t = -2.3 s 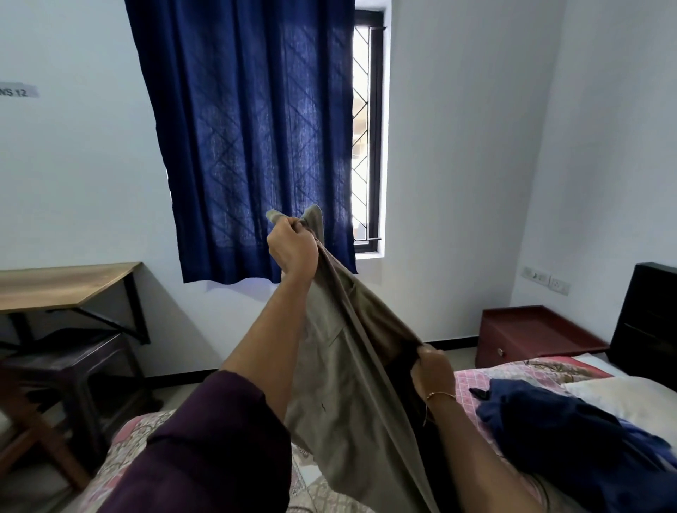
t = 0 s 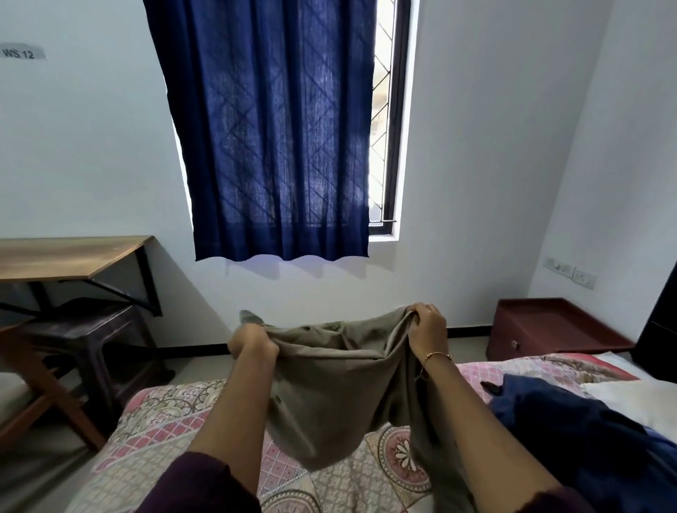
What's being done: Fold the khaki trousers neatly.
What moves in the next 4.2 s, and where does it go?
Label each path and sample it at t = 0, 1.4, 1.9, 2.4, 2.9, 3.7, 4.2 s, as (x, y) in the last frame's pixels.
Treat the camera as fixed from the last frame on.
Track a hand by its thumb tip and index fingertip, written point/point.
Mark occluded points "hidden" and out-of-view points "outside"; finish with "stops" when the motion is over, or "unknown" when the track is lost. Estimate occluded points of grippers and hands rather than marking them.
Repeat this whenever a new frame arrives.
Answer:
khaki trousers: (386, 370) (351, 499) (321, 509) outside outside outside outside
left hand: (251, 330)/(250, 337) outside outside outside outside outside outside
right hand: (419, 319)/(410, 314) outside outside outside outside outside outside/(461, 509)

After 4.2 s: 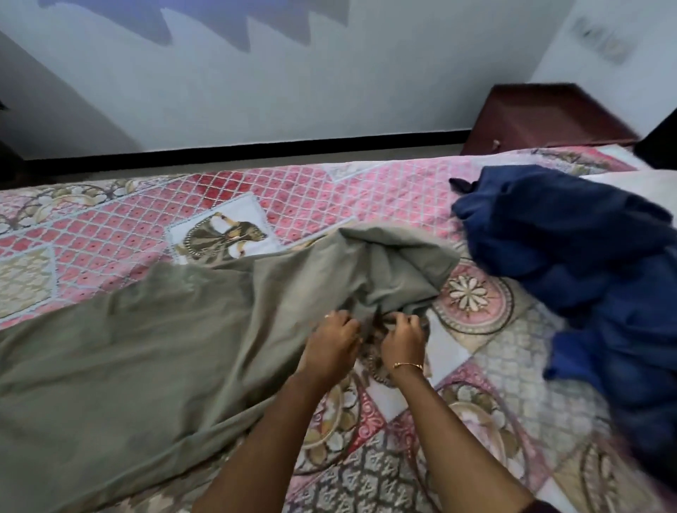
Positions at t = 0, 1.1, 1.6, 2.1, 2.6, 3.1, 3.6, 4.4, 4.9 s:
khaki trousers: (190, 354) (288, 340) (242, 369) (283, 351) (276, 350) (291, 363) (286, 370) (282, 376) (312, 357)
left hand: (363, 336)/(356, 341) (507, 266)/(488, 265) (448, 350)/(447, 357) (458, 289)/(475, 283) (455, 280)/(471, 288) (487, 328)/(506, 340) (469, 322)/(481, 320) (468, 362)/(460, 353) (540, 348)/(510, 323)
right hand: (397, 329)/(396, 318) (522, 230)/(503, 230) (531, 373)/(527, 399) (559, 312)/(558, 287) (550, 343)/(539, 329) (548, 373)/(538, 363) (550, 342)/(563, 339) (544, 341)/(545, 326) (526, 318)/(502, 314)

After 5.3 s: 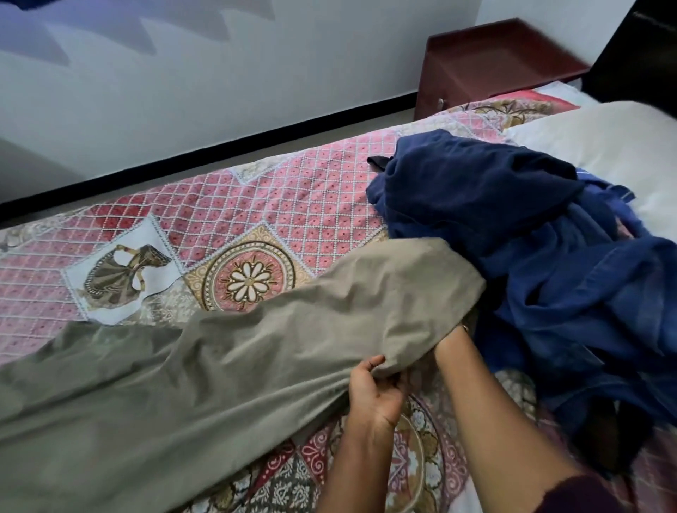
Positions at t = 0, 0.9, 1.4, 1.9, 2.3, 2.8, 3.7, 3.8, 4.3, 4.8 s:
khaki trousers: (132, 413) (148, 418) (174, 429) (131, 437) (136, 454) (150, 448) (120, 444) (127, 443) (130, 441) (135, 438)
left hand: (391, 359)/(394, 349) (417, 373)/(451, 417) (207, 334)/(209, 323) (172, 354)/(168, 342) (193, 398)/(204, 380) (206, 346)/(215, 336) (292, 385)/(291, 368) (309, 392)/(309, 376) (323, 395)/(318, 387) (326, 397)/(324, 390)

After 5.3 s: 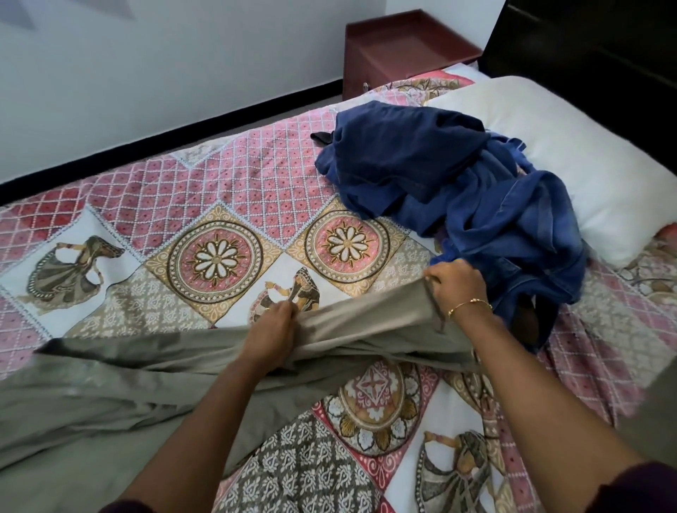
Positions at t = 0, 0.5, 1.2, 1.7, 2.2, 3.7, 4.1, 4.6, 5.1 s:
khaki trousers: (127, 415) (190, 389) (224, 366) (205, 352) (220, 355) (152, 420) (184, 389) (198, 381) (194, 384)
left hand: (299, 313)/(295, 313) (266, 241)/(255, 241) (273, 233)/(265, 232) (367, 276)/(359, 277) (376, 273)/(366, 270) (343, 290)/(324, 297) (227, 293)/(222, 301) (202, 270)/(194, 278) (202, 277)/(193, 276)
right hand: (435, 266)/(427, 266) (386, 203)/(383, 200) (358, 213)/(361, 201) (412, 243)/(409, 232) (411, 238)/(415, 239) (510, 222)/(512, 240) (405, 191)/(411, 204) (382, 186)/(385, 188) (376, 202)/(382, 195)

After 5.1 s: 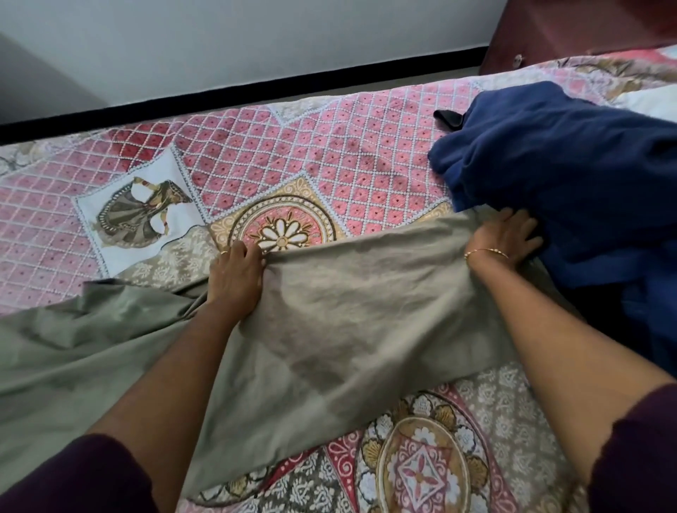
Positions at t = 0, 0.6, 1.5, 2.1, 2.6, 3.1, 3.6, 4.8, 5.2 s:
khaki trousers: (217, 381) (175, 398) (135, 373) (142, 371) (160, 374) (162, 367) (163, 376) (177, 371) (169, 377)
left hand: (258, 259)/(251, 254) (197, 295)/(190, 276) (61, 237)/(67, 229) (138, 273)/(151, 246) (167, 275)/(176, 278) (164, 256)/(165, 256) (155, 260)/(158, 263) (116, 269)/(101, 261) (89, 260)/(99, 254)
right hand: (499, 223)/(510, 215) (402, 271)/(429, 219) (219, 280)/(250, 253) (247, 261)/(243, 255) (274, 262)/(273, 267) (269, 243)/(271, 237) (279, 261)/(280, 257) (286, 227)/(284, 212) (287, 233)/(284, 220)

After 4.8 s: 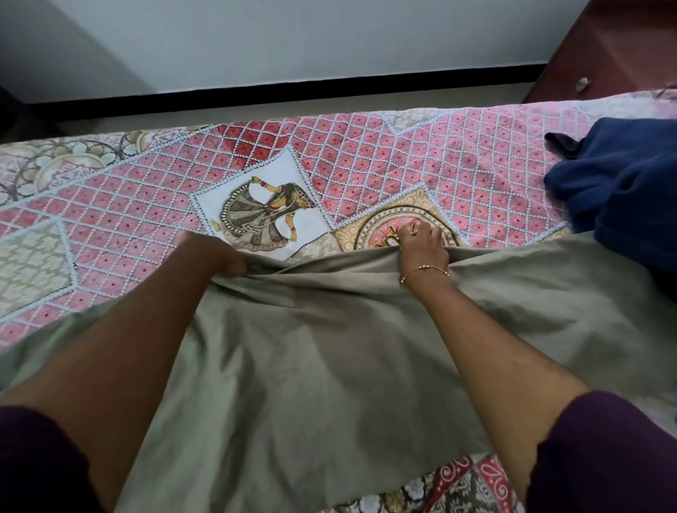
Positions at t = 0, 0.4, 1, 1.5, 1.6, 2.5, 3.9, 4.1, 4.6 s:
khaki trousers: (307, 381) (299, 386) (300, 378) (300, 372) (304, 371) (302, 353) (351, 332) (356, 334) (385, 341)
left hand: (245, 272)/(221, 261) (219, 261)/(221, 254) (202, 244)/(205, 248) (226, 265)/(227, 252) (221, 246)/(217, 241) (228, 234)/(227, 225) (573, 335)/(539, 280) (599, 348)/(550, 297) (634, 348)/(579, 297)
right hand: (414, 240)/(406, 224) (416, 245)/(405, 231) (414, 250)/(406, 234) (411, 248)/(405, 233) (412, 242)/(408, 231) (429, 254)/(427, 254) (602, 291)/(608, 263) (623, 291)/(640, 273) (638, 288)/(646, 280)

